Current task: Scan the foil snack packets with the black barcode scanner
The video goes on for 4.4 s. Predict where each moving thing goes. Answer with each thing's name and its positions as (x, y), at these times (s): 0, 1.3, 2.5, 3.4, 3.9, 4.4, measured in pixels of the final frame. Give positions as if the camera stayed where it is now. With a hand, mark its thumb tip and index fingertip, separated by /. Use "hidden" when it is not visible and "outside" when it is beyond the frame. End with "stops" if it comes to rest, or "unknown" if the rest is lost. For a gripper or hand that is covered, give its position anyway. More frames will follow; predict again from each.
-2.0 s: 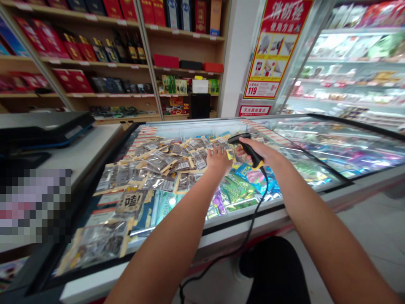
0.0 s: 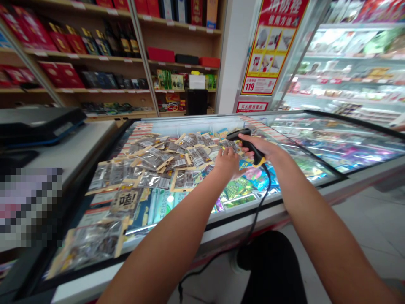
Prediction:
black barcode scanner: (247, 144) (250, 143) (245, 138) (255, 143) (257, 142) (273, 140)
foil snack packet: hidden hidden (215, 143) (216, 135) (225, 136) hidden
left hand: (249, 170)/(236, 154) (248, 166)/(231, 149) (233, 158)/(233, 144) (212, 138)/(215, 133) (216, 140)/(220, 135) (218, 147)/(217, 145)
right hand: (236, 136)/(241, 145) (242, 132)/(242, 143) (232, 136)/(237, 142) (250, 137)/(248, 146) (251, 136)/(251, 146) (263, 141)/(265, 146)

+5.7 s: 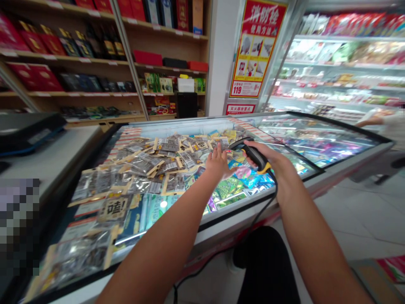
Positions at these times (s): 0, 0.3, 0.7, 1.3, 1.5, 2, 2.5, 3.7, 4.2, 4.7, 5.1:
black barcode scanner: (252, 152) (252, 152) (251, 146) (246, 148) (246, 145) (248, 136) (253, 142) (255, 144) (265, 144) (260, 144) (263, 147)
foil snack packet: (223, 154) (224, 153) (232, 151) (232, 153) (232, 152) (239, 151) hidden hidden hidden hidden hidden
foil snack packet: hidden hidden hidden hidden hidden hidden (221, 156) (231, 154) (239, 155) stops
left hand: (240, 167)/(224, 150) (240, 167)/(225, 150) (241, 168)/(233, 152) (243, 171)/(240, 156) (243, 172)/(239, 157) (244, 172)/(239, 157) (231, 159)/(221, 148) (251, 175)/(243, 159) (239, 165)/(228, 151) (255, 179)/(250, 161) (257, 181)/(248, 164)
right hand: (243, 143)/(244, 154) (245, 143)/(245, 155) (247, 136)/(243, 148) (236, 140)/(239, 153) (234, 137)/(240, 150) (234, 129)/(239, 139) (243, 138)/(249, 144) (245, 135)/(248, 147) (255, 140)/(261, 148) (247, 137)/(249, 148) (250, 140)/(254, 150)

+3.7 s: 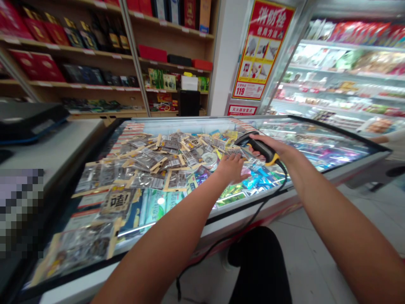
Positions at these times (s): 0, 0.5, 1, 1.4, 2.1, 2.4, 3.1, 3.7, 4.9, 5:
black barcode scanner: (257, 145) (267, 146) (261, 145) (265, 149) (266, 148) (267, 146) (268, 138) (259, 142) hidden hidden
foil snack packet: (233, 155) (240, 156) (244, 157) (243, 157) (242, 157) (243, 157) (244, 158) (239, 155) hidden hidden
left hand: (251, 175)/(244, 160) (240, 166)/(229, 151) (255, 180)/(251, 162) (257, 182)/(249, 165) (256, 183)/(249, 165) (258, 186)/(249, 166) (261, 191)/(248, 167) (258, 177)/(239, 161) (139, 200)/(137, 175) (142, 196)/(140, 173)
right hand: (248, 136)/(250, 148) (257, 142)/(262, 149) (250, 138)/(251, 149) (252, 141)/(256, 151) (254, 141)/(256, 151) (256, 139)/(258, 149) (253, 133)/(257, 142) (249, 139)/(251, 145) unknown

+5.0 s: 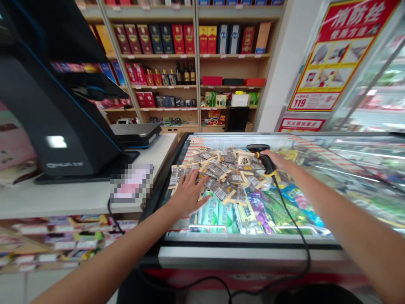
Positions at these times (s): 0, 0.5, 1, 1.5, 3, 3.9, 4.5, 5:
black barcode scanner: hidden (269, 143) (249, 147) (237, 152) (286, 174) (286, 174) (283, 176) (256, 152)
snack packet with large black character: hidden (239, 168) (239, 168) (244, 193) (235, 210) stops
left hand: (210, 196)/(208, 177) (198, 163)/(195, 155) (208, 144)/(205, 148) (203, 151)/(202, 157) (214, 196)/(206, 164) (172, 148)/(187, 179) (196, 152)/(201, 184) (246, 160)/(246, 162)

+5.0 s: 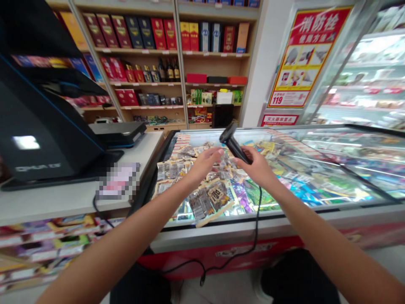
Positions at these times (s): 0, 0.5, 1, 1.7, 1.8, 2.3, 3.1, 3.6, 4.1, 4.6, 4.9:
black barcode scanner: (234, 144) (188, 140) (201, 149) (204, 154) (203, 153) (202, 154) (207, 160) (205, 158) (204, 158) (213, 164) (215, 166)
foil snack packet: hidden (230, 151) (232, 147) (235, 144) (241, 144) hidden hidden hidden hidden hidden hidden
foil snack packet: hidden hidden hidden hidden hidden (237, 154) (236, 147) (249, 144) hidden hidden hidden
foil snack packet: hidden hidden hidden hidden hidden hidden hidden (228, 156) (229, 156) (237, 144) (238, 143)
left hand: (223, 150)/(224, 152) (184, 134)/(192, 139) (201, 143)/(206, 152) (204, 147)/(207, 163) (204, 147)/(206, 161) (203, 148)/(206, 160) (209, 151)/(212, 167) (206, 149)/(210, 161) (205, 150)/(211, 159) (215, 157)/(216, 171) (217, 160)/(215, 173)
right hand: (233, 159)/(237, 150) (225, 147)/(228, 148) (227, 148)/(235, 147) (231, 145)/(239, 143) (238, 143)/(245, 140) (238, 153)/(242, 149) (230, 153)/(240, 141) (245, 150)/(250, 140) (225, 161)/(228, 154) (233, 145)/(242, 142) (234, 144)/(242, 141)

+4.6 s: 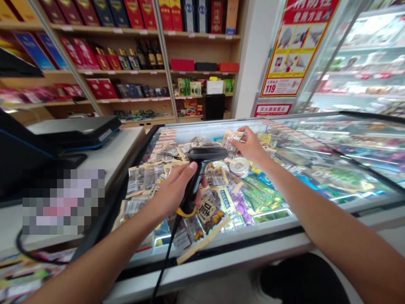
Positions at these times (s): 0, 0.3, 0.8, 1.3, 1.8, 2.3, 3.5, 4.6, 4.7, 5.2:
black barcode scanner: (198, 171) (202, 173) (198, 171) (192, 168) (191, 170) (199, 169) (198, 166) (186, 167) (188, 168) (189, 168)
foil snack packet: (232, 143) (235, 141) (257, 142) hidden hidden hidden hidden hidden hidden hidden
foil snack packet: (215, 177) (215, 177) (215, 177) (211, 175) (228, 148) (233, 148) (238, 151) hidden hidden hidden
foil snack packet: hidden hidden hidden hidden (229, 180) (229, 180) (229, 180) (226, 161) stops
left hand: (200, 162)/(204, 181) (203, 165)/(202, 184) (199, 161)/(201, 179) (193, 157)/(197, 177) (195, 161)/(192, 182) (199, 171)/(193, 185) (200, 170)/(195, 181) (186, 152)/(191, 172) (188, 153)/(193, 174) (191, 153)/(195, 173)
right hand: (226, 140)/(237, 136) (227, 140)/(237, 135) (250, 141)/(256, 133) (215, 180)/(225, 175) (233, 143)/(236, 138) (247, 138)/(243, 141) (236, 153)/(244, 144) (228, 145)/(233, 145) stops

